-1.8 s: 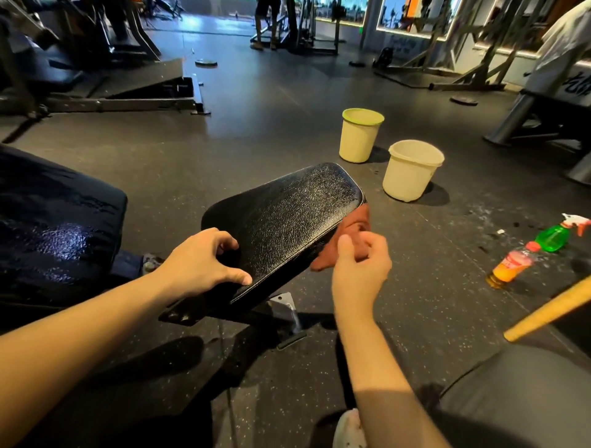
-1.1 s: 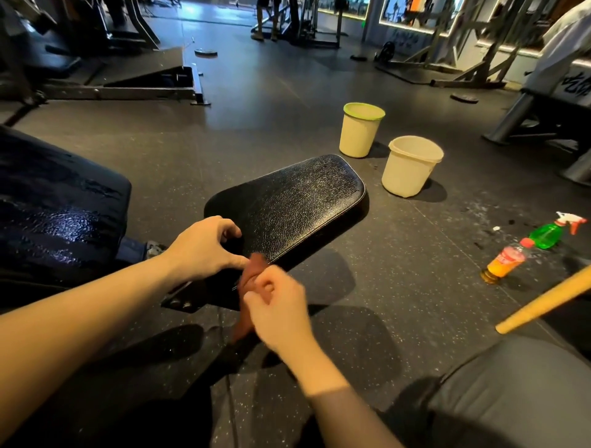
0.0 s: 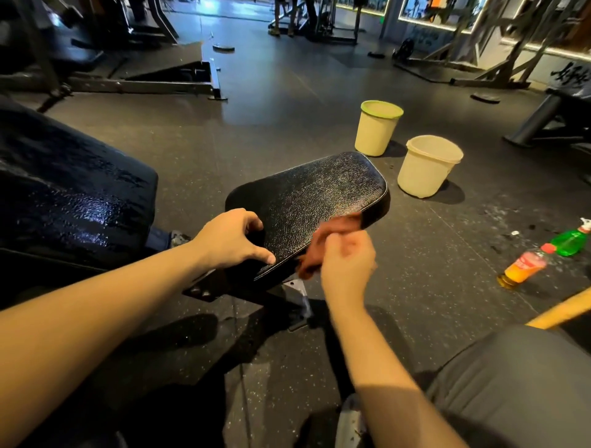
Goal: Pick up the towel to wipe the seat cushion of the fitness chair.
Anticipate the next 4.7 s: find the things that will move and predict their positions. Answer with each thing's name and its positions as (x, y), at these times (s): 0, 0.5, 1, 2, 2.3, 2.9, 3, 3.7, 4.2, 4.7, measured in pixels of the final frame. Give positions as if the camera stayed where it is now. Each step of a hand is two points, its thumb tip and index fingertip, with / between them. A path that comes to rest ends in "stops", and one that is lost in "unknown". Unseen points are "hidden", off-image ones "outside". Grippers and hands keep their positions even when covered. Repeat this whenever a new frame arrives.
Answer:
reddish-brown towel: (323, 240) (246, 323) (387, 237) (400, 191) (398, 186) (409, 199) (406, 200) (388, 179) (407, 195) (384, 177)
left hand: (277, 258)/(262, 226) (269, 262)/(263, 225) (321, 226)/(312, 208) (388, 191)/(347, 167) (390, 192)/(348, 169) (390, 192)/(348, 171) (388, 191)/(347, 171) (387, 194)/(350, 171) stops
right hand: (333, 236)/(335, 244) (257, 300)/(263, 306) (387, 226)/(392, 226) (387, 177)/(389, 170) (389, 174)/(392, 169) (400, 188)/(405, 185) (395, 183)/(399, 181) (382, 164)/(379, 165) (396, 180)/(396, 178) (380, 157)/(376, 158)

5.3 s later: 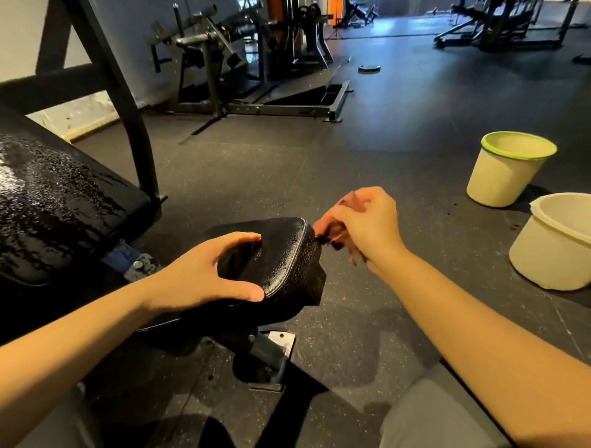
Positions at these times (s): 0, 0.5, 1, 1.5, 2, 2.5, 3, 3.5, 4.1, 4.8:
reddish-brown towel: (337, 226) (308, 303) (304, 309) (308, 322) (253, 224) (271, 215) (319, 204) (314, 212) (292, 231) (312, 235)
left hand: (262, 294)/(266, 237) (262, 295)/(262, 229) (262, 294)/(261, 232) (248, 298)/(239, 232) (227, 303)/(220, 234) (224, 293)/(226, 242) (264, 236)/(247, 225) (270, 235)/(240, 227) (306, 222)/(256, 222) (305, 226)/(257, 225)
right hand: (338, 214)/(344, 211) (300, 279)/(300, 272) (300, 301)/(307, 294) (308, 295)/(300, 292) (260, 221)/(256, 218) (276, 205)/(274, 198) (318, 199)/(310, 188) (303, 212)/(292, 206) (275, 224)/(272, 218) (295, 227)/(294, 221)

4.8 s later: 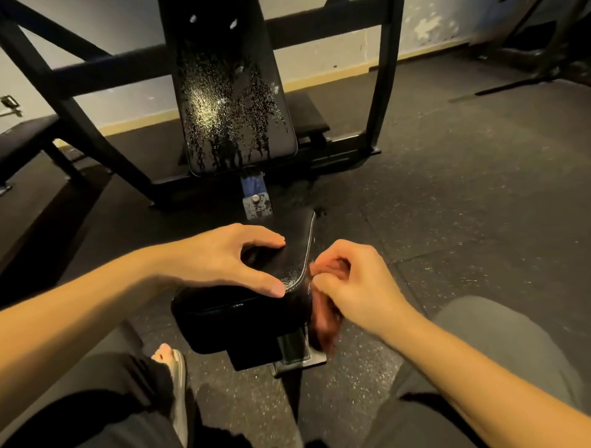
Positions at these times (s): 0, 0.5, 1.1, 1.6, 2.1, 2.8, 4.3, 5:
reddish-brown towel: (326, 307) (331, 303) (326, 257) (327, 254) (327, 325) (323, 300) (321, 241) (324, 282)
left hand: (282, 292)/(288, 243) (283, 291)/(288, 241) (293, 292)/(288, 247) (291, 290)/(287, 246) (291, 293)/(286, 247) (291, 290)/(288, 247) stops
right hand: (322, 280)/(316, 273) (322, 274)/(319, 270) (322, 234)/(314, 231) (321, 233)/(314, 230) (320, 290)/(314, 293) (321, 268)/(314, 268) (320, 229)/(321, 226) (322, 273)/(328, 268)

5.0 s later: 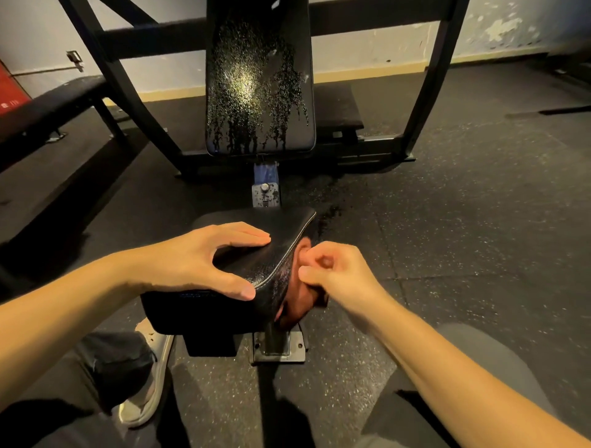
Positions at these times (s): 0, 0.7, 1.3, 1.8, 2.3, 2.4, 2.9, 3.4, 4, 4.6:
reddish-brown towel: (299, 288) (305, 261) (272, 328) (295, 285) (301, 308) (311, 275) (312, 254) (313, 281) (281, 356) (307, 326)
left hand: (255, 290)/(275, 244) (243, 293)/(265, 244) (254, 292)/(273, 244) stops
right hand: (301, 277)/(305, 275) (311, 239)/(305, 237) (287, 295)/(286, 304) (312, 261)/(307, 263) (311, 278)/(299, 282) (321, 249)/(308, 253) (318, 233)/(313, 234) (309, 250)/(312, 249) (279, 313)/(276, 322) (304, 286)/(303, 287)

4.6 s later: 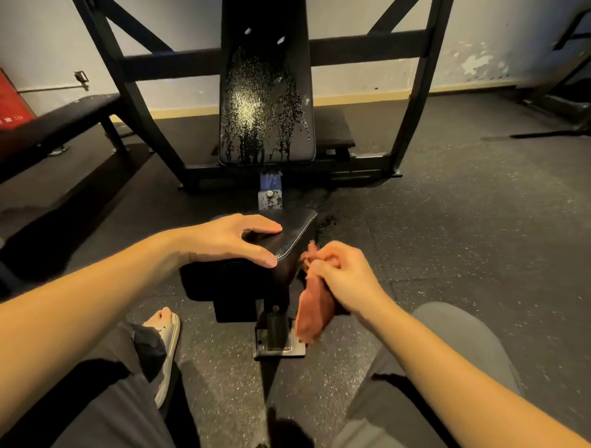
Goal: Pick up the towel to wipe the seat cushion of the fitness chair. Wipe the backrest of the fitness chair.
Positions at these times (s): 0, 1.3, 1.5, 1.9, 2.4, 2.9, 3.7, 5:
reddish-brown towel: (315, 297) (227, 207) (219, 205) (210, 133) (243, 124) (253, 103) (270, 106) (240, 138)
left hand: (276, 260)/(286, 231) (214, 188)/(238, 151) (197, 188)/(202, 184) (195, 131)/(193, 134) (213, 116)/(216, 105) (220, 124)/(221, 83) (219, 125)/(227, 91) (217, 125)/(226, 98)
right hand: (312, 266)/(312, 265) (227, 195)/(222, 166) (219, 189)/(228, 160) (208, 123)/(217, 127) (242, 116)/(250, 115) (249, 106)/(257, 102) (268, 100)/(274, 103) (241, 119)/(252, 122)

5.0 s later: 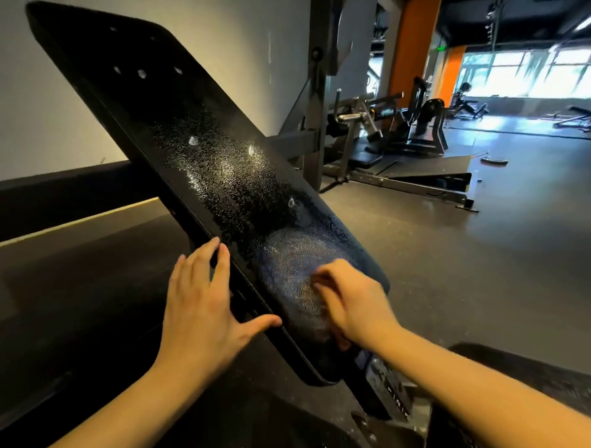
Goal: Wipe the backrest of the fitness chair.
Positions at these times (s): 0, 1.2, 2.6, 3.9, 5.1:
reddish-brown towel: (331, 314) (326, 211) (333, 295) (297, 314) (291, 172)
left hand: (281, 318)/(221, 256) (255, 292)/(214, 237) (239, 264)/(195, 212) (271, 310)/(211, 245) (204, 222)/(162, 170)
right hand: (318, 283)/(319, 277) (325, 206)/(328, 208) (323, 280)/(321, 276) (293, 304)/(289, 300) (288, 165)/(291, 167)

